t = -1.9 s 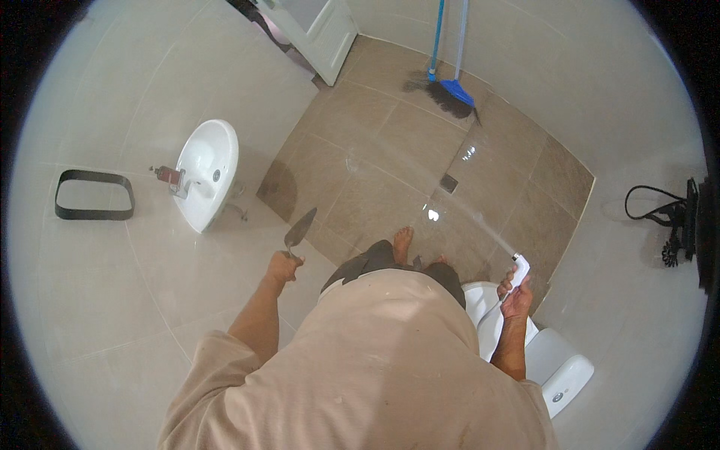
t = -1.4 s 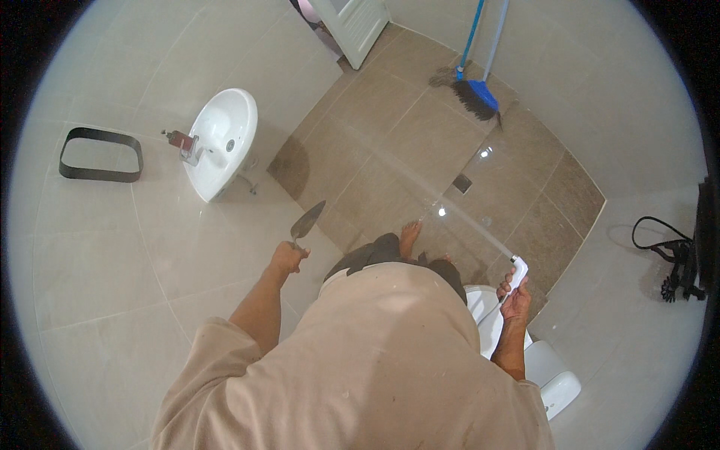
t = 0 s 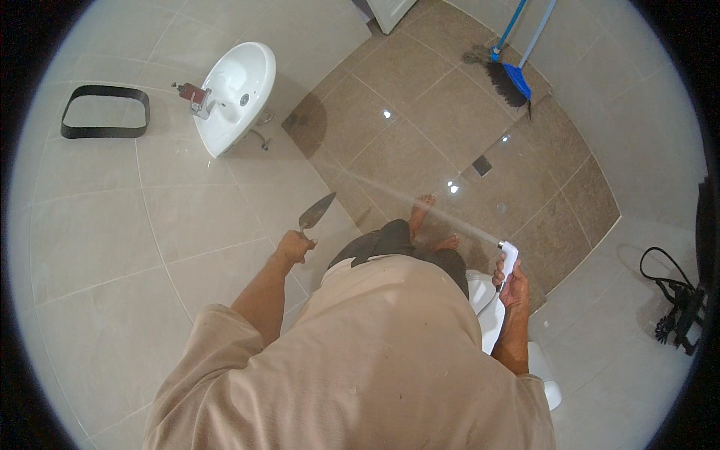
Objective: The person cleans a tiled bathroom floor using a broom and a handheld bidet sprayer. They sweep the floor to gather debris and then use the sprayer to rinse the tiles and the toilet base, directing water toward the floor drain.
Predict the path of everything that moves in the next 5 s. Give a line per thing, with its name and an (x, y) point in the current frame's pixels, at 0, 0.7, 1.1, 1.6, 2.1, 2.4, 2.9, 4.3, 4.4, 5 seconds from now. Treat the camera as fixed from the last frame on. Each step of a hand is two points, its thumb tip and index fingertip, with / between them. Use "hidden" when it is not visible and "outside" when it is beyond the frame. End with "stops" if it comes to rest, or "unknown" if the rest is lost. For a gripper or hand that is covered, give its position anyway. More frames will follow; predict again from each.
metal trowel with wooden handle: (313, 215) (312, 201) (304, 193) (308, 196) (310, 199) (312, 202) (306, 197) (312, 183) (313, 187) (310, 203)
left hand: (316, 242)/(308, 249) (313, 226)/(304, 235) (305, 218)/(296, 228) (308, 222)/(300, 231) (313, 225)/(304, 234) (314, 229)/(305, 237) (308, 223)/(300, 232) (312, 211)/(302, 219) (312, 215)/(302, 224) (314, 231)/(304, 239)

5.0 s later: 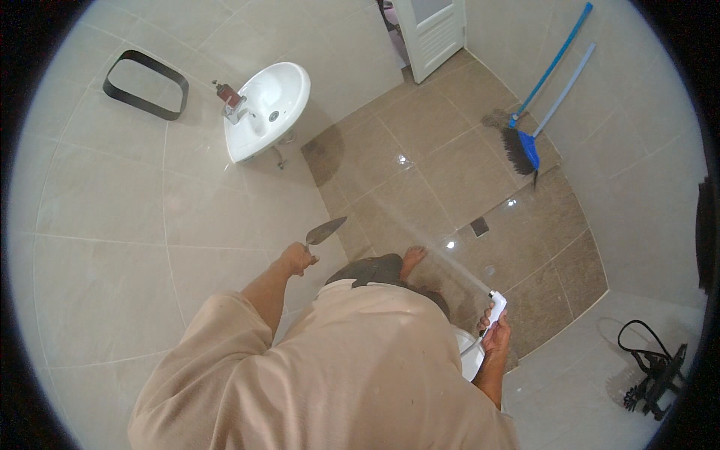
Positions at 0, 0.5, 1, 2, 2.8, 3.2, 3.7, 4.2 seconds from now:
white handheld bidet sprayer: (497, 306) (496, 305) (488, 301) (544, 360) (553, 390) (561, 386) (564, 417) (567, 424)
metal trowel with wooden handle: (321, 233) (321, 237) (310, 250) (347, 197) (387, 183) (386, 187) (397, 183) (407, 182)
left hand: (320, 260)/(308, 265) (319, 262)/(308, 269) (313, 278)/(302, 285) (339, 226)/(332, 226) (375, 210)/(366, 208) (374, 214)/(365, 210) (381, 210)/(374, 206) (391, 208)/(382, 206)
right hand: (506, 310)/(493, 305) (506, 306)/(491, 304) (497, 299)/(485, 300) (546, 367)/(544, 353) (551, 398)/(554, 384) (561, 392)/(561, 380) (560, 423)/(564, 412) (563, 431)/(566, 421)

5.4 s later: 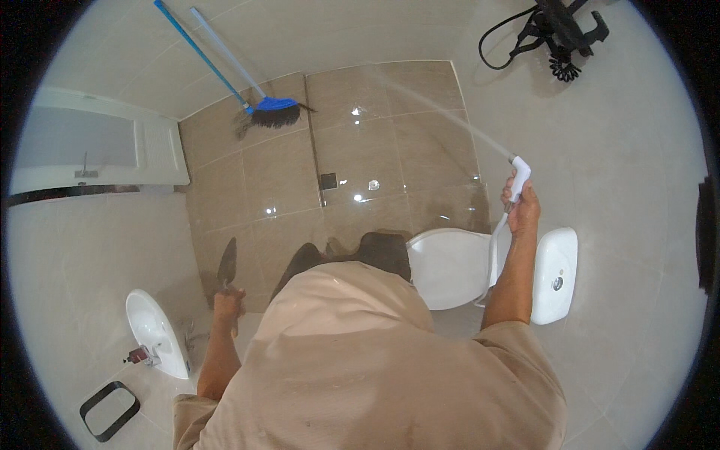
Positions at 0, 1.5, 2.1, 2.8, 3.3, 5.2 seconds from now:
white handheld bidet sprayer: (520, 175) (474, 187) (449, 191) (468, 180) (505, 181) (385, 197)
metal trowel with wooden handle: (227, 270) (229, 286) (228, 288) (229, 289) (223, 269) (364, 170)
left hand: (242, 292)/(241, 297) (243, 308)/(243, 312) (243, 308)/(243, 315) (245, 311)/(244, 317) (234, 290)/(231, 296) (376, 179)/(378, 182)
right hand: (529, 179)/(515, 172) (481, 182)/(473, 190) (456, 186)/(449, 194) (477, 178)/(466, 182) (510, 184)/(501, 186) (392, 215)/(392, 211)

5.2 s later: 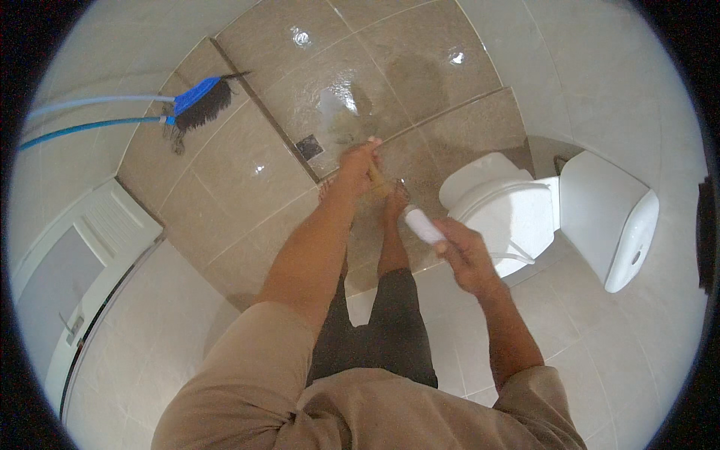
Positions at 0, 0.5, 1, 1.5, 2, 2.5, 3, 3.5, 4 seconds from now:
white handheld bidet sprayer: (423, 226) (457, 204) (520, 155) (532, 141) (560, 403) (525, 384) (524, 381) (508, 378) hidden
metal trowel with wooden handle: (349, 135) (369, 144) (305, 199) (271, 226) (244, 193) (244, 195) (248, 220) (222, 231) (193, 280)
left hand: (372, 141)/(376, 143) (391, 163)/(390, 168) (324, 225)/(322, 222) (292, 253)/(291, 246) (255, 217)/(259, 216) (254, 224)/(256, 221) (265, 245)/(268, 242) (248, 247)/(260, 250) (223, 291)/(232, 277)
right hand: (438, 242)/(432, 224) (453, 221)/(465, 204) (518, 169)/(528, 159) (527, 152)/(540, 148) (552, 389)/(553, 394) (515, 377)/(524, 381) (515, 382)/(526, 382) (568, 339)/(582, 324) (247, 318)/(226, 283)

